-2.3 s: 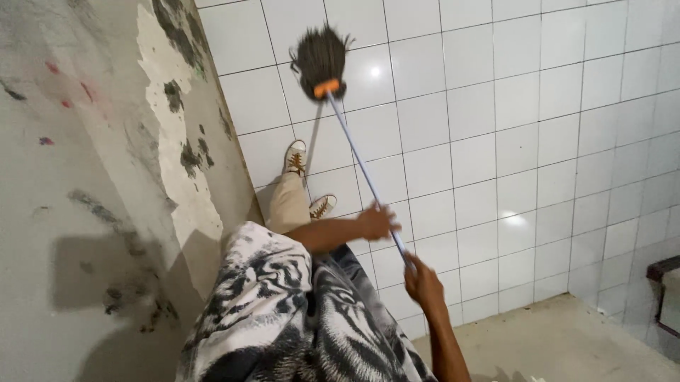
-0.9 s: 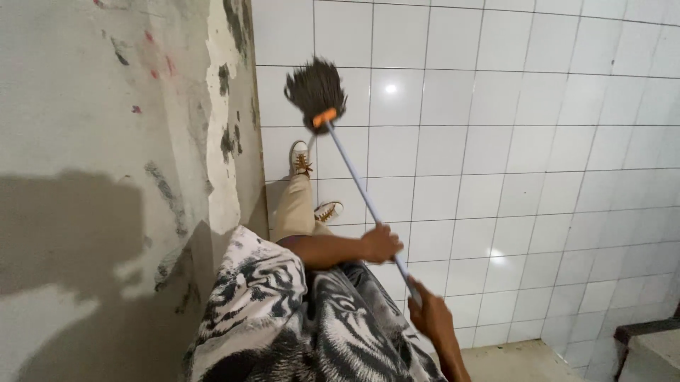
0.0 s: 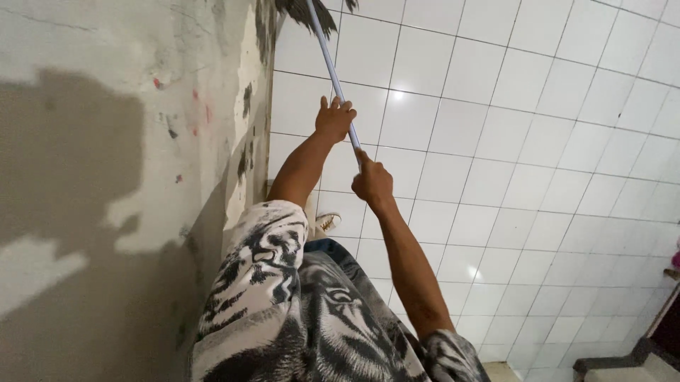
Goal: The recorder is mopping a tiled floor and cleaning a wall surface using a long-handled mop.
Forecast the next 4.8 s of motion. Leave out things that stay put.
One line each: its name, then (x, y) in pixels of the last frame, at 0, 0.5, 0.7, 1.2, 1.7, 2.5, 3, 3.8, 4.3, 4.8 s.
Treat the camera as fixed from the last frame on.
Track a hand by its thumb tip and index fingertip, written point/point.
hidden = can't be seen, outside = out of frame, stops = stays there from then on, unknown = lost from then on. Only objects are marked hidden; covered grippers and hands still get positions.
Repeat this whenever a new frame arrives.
long-handled string mop with orange clamp: (331, 70) (323, 130) (320, 175) (319, 268) (343, 183) (315, 208) (322, 267) (342, 142) (295, 261) (324, 224)
left hand: (343, 128)/(352, 115) (371, 166)/(366, 159) (371, 196)/(366, 190) (359, 245)/(350, 243) (392, 192)/(393, 186) (358, 181)/(352, 188) (340, 229)/(335, 232) (387, 111)/(378, 121) (321, 216)/(318, 220) (360, 184)/(362, 186)
right hand: (362, 176)/(359, 145) (412, 225)/(394, 197) (428, 249)/(401, 226) (408, 271)/(390, 263) (448, 243)/(439, 227) (399, 201)/(408, 196) (375, 242)/(377, 250) (440, 169)/(445, 180) (329, 213)/(334, 227) (404, 216)/(409, 229)

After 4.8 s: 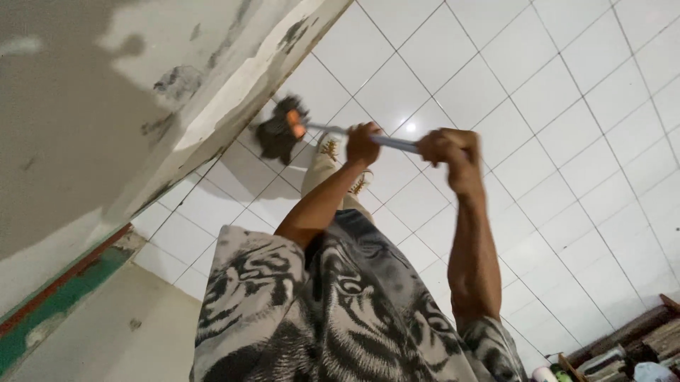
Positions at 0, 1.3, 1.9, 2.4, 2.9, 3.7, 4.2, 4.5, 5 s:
long-handled string mop with orange clamp: (334, 129) (248, 202) (377, 166) (350, 199) (258, 259) (391, 219) (498, 170) (468, 115) (483, 127)
left hand: (378, 131)/(377, 134) (280, 190)/(273, 191) (420, 162)/(423, 150) (398, 181)/(390, 180) (294, 231)/(290, 223) (418, 215)/(418, 209) (497, 210)/(504, 200) (472, 157)/(475, 146) (487, 177)/(498, 161)
right hand: (443, 142)/(434, 162) (303, 196)/(303, 205) (479, 218)/(469, 225) (435, 242)/(440, 251) (318, 274)/(312, 267) (504, 283)/(494, 288) (564, 291)/(554, 286) (531, 224)/(518, 222) (603, 250)/(569, 246)

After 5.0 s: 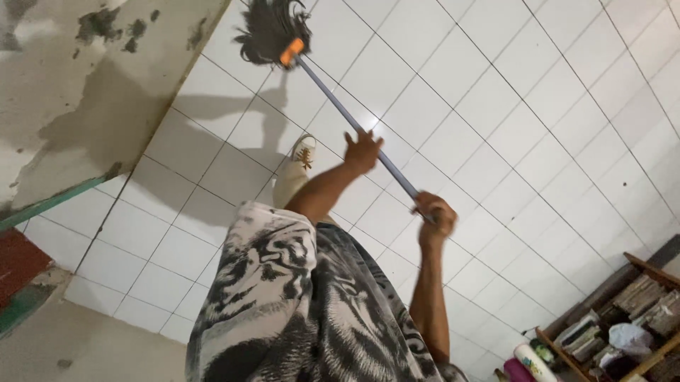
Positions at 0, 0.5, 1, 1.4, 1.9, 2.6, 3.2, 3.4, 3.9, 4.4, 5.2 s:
long-handled string mop with orange clamp: (336, 103) (423, 181) (325, 110) (291, 116) (423, 221) (305, 139) (379, 213) (387, 223) (273, 162) (289, 199) (296, 243)
left hand: (371, 156)/(380, 138) (446, 229)/(454, 220) (361, 160)/(366, 135) (318, 156)/(316, 133) (453, 263)/(450, 246) (332, 176)/(334, 154) (413, 258)/(415, 239) (422, 271)/(423, 254) (310, 192)/(311, 173) (331, 222)/(326, 201) (338, 263)/(339, 243)
right hand: (452, 211)/(428, 213) (514, 299)/(500, 295) (433, 195)/(417, 201) (376, 196)/(366, 206) (524, 331)/(509, 331) (388, 232)/(373, 235) (475, 333)/(466, 330) (479, 349)/(464, 343) (367, 241)/(355, 250) (381, 289)/(372, 293) (380, 343)/(376, 348)

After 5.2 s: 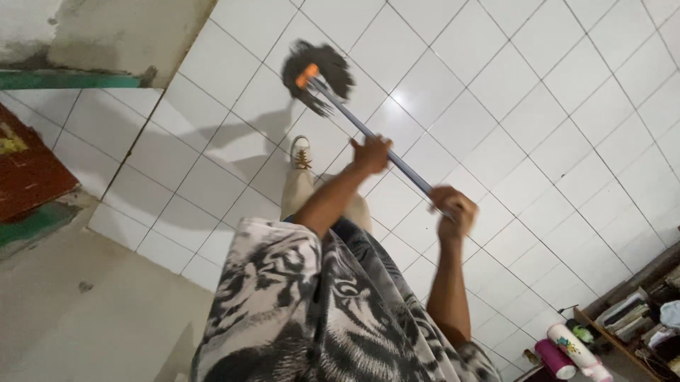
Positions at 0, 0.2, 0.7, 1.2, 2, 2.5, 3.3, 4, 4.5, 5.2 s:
long-handled string mop with orange clamp: (350, 116) (282, 83) (323, 117) (327, 133) (285, 146) (350, 179) (287, 145) (315, 150) (227, 133) (306, 95)
left hand: (386, 163)/(388, 141) (317, 127)/(315, 105) (383, 162)/(372, 159) (372, 180)/(373, 178) (327, 177)/(323, 159) (397, 218)/(396, 201) (337, 185)/(329, 159) (373, 193)/(371, 174) (282, 163)/(272, 143) (373, 120)/(365, 117)
right hand: (454, 205)/(447, 213) (366, 158)/(356, 165) (436, 206)/(420, 219) (429, 235)/(412, 239) (372, 228)/(363, 236) (453, 285)/(440, 284) (386, 220)/(372, 231) (424, 243)/(415, 245) (319, 189)/(314, 194) (398, 159)/(386, 158)

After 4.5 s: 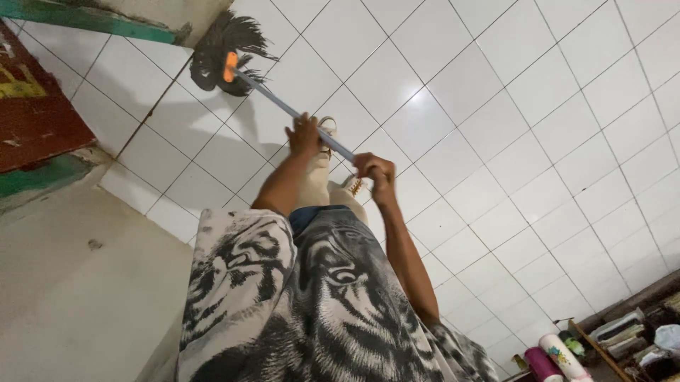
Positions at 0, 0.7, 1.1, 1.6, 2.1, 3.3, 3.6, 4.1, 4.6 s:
long-handled string mop with orange clamp: (276, 101) (373, 69) (263, 113) (294, 142) (391, 98) (361, 175) (430, 129) (346, 193) (280, 232)
left hand: (320, 141)/(312, 119) (432, 105)/(423, 101) (321, 115)/(314, 119) (339, 140)/(336, 139) (435, 118)/(431, 115) (412, 165)/(409, 164) (477, 130)/(467, 133) (395, 180)/(392, 180) (320, 213)/(316, 209)
right hand: (376, 169)/(363, 175) (484, 145)/(470, 142) (363, 115)/(351, 127) (400, 153)/(383, 164) (509, 177)/(496, 177) (481, 202)/(470, 212) (522, 196)/(504, 198) (459, 206)/(450, 214) (359, 224)/(358, 235)

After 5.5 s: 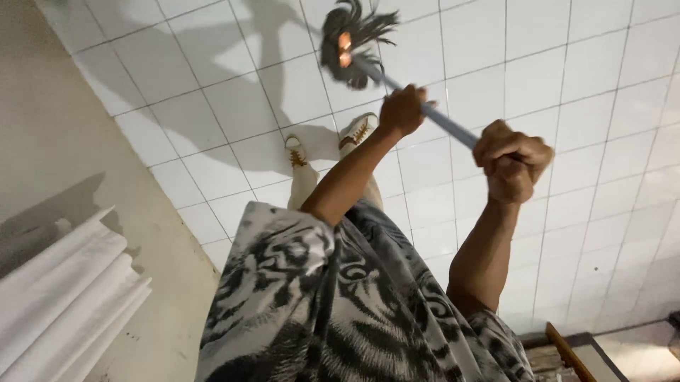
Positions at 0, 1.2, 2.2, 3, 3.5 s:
long-handled string mop with orange clamp: (391, 84) (465, 62) (171, 162) (335, 49) outside
left hand: (436, 101)/(420, 101) (488, 101)/(476, 100) (229, 154)/(205, 151) (392, 102)/(383, 92) (377, 21)/(386, 10)
right hand: (502, 158)/(489, 159) (499, 164)/(488, 160) (233, 176)/(226, 180) (403, 168)/(392, 162) (374, 84)/(362, 78)

